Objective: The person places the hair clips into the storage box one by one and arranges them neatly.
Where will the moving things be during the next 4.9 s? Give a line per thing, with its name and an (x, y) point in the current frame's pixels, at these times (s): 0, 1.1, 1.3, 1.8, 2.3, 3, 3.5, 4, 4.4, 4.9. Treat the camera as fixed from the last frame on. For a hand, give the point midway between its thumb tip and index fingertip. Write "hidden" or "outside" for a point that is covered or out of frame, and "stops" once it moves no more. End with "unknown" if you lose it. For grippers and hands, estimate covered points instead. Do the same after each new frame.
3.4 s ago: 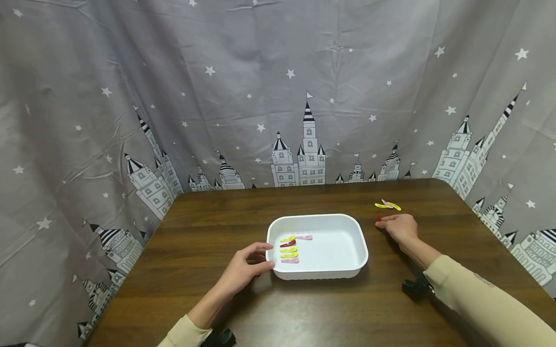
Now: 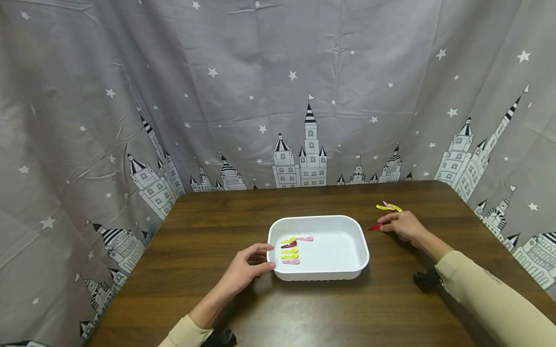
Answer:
red hair clip: (375, 227) (375, 227) (375, 227) (376, 226) (373, 218) (367, 208) (352, 209) (338, 214) (326, 219) (316, 225)
right hand: (368, 225) (369, 227) (370, 227) (371, 226) (367, 218) (360, 209) (345, 211) (332, 215) (324, 218) (312, 226)

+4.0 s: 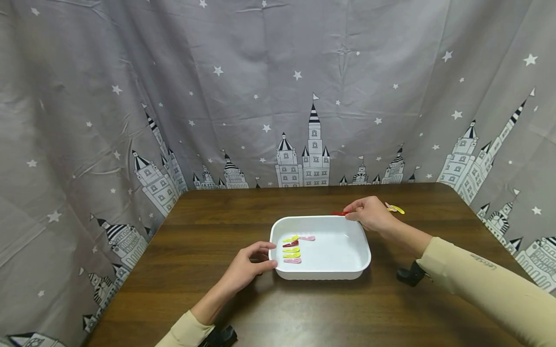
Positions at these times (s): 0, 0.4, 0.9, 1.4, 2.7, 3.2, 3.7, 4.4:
red hair clip: (341, 214) (329, 219) (318, 224) (312, 234) (308, 242) stops
right hand: (335, 215) (327, 218) (314, 226) (308, 236) (303, 243) (303, 244) (304, 238) (324, 217)

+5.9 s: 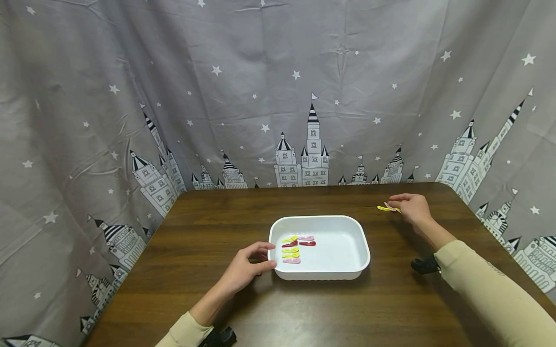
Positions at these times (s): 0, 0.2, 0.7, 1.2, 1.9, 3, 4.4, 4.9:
yellow hair clip: (397, 209) (397, 209) (394, 207) (395, 207) (396, 208) (400, 211) (396, 208) (380, 207)
right hand: (378, 201) (382, 203) (386, 208) (388, 211) (389, 212) (394, 214) (391, 210) (374, 208)

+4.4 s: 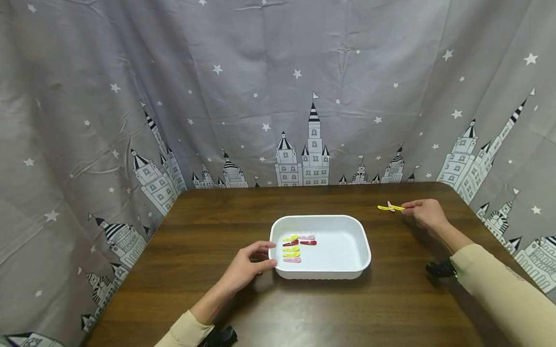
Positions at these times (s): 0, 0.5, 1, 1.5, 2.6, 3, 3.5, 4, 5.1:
yellow hair clip: (397, 207) (381, 206) (360, 211) (345, 216) (316, 235) (312, 241) (310, 246) stops
right hand: (391, 209) (375, 208) (355, 212) (340, 217) (311, 236) (308, 242) (305, 246) (304, 249) (328, 216)

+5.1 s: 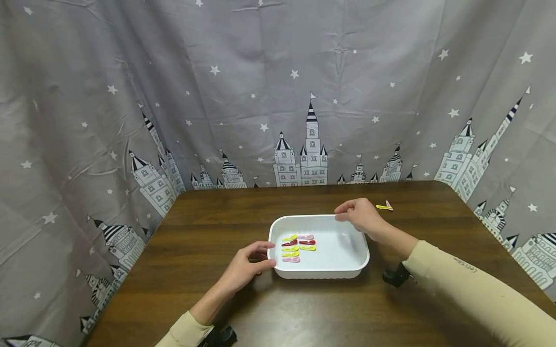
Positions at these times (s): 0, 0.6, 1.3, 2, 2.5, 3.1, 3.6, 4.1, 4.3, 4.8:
pink hair clip: (389, 205) (389, 205) (389, 204) (388, 205) (386, 205) (388, 206) (392, 203) (384, 201) (381, 201) (364, 206)
right hand: (326, 215) (359, 203) (379, 207) (378, 210) (379, 210) (381, 212) (385, 208) (378, 204) (375, 204) (359, 210)

